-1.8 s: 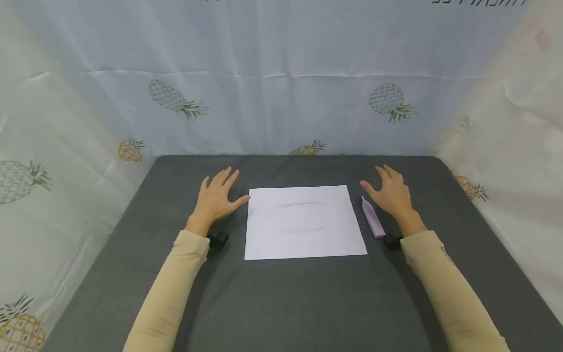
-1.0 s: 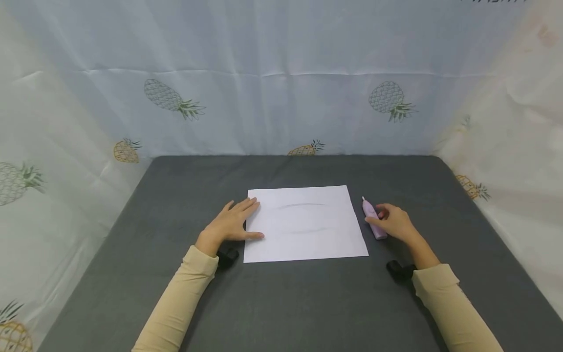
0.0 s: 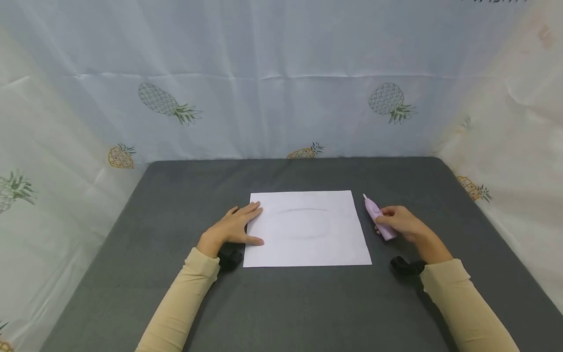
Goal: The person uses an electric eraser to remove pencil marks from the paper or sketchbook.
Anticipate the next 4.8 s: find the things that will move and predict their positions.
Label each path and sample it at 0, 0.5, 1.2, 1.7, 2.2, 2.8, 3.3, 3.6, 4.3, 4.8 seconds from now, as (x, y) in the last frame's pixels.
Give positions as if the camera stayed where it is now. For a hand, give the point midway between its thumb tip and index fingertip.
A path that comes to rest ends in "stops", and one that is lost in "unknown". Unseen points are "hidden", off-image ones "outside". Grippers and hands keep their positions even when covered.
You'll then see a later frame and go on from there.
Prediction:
lavender electric eraser: (379, 218) (373, 222) (358, 221) (353, 221) (351, 220) stops
right hand: (378, 220) (368, 219) (351, 224) (348, 225) stops

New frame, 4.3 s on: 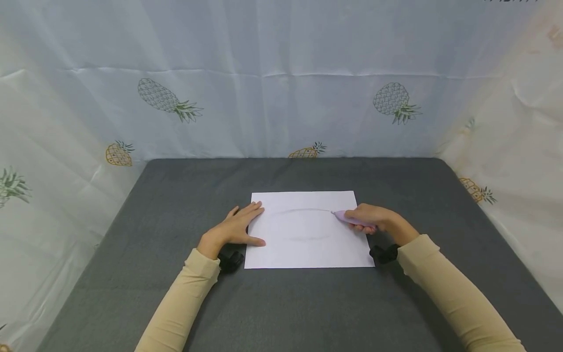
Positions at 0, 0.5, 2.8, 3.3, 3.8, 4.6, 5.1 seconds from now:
right hand: (350, 225) (349, 223) (348, 221) (346, 215) stops

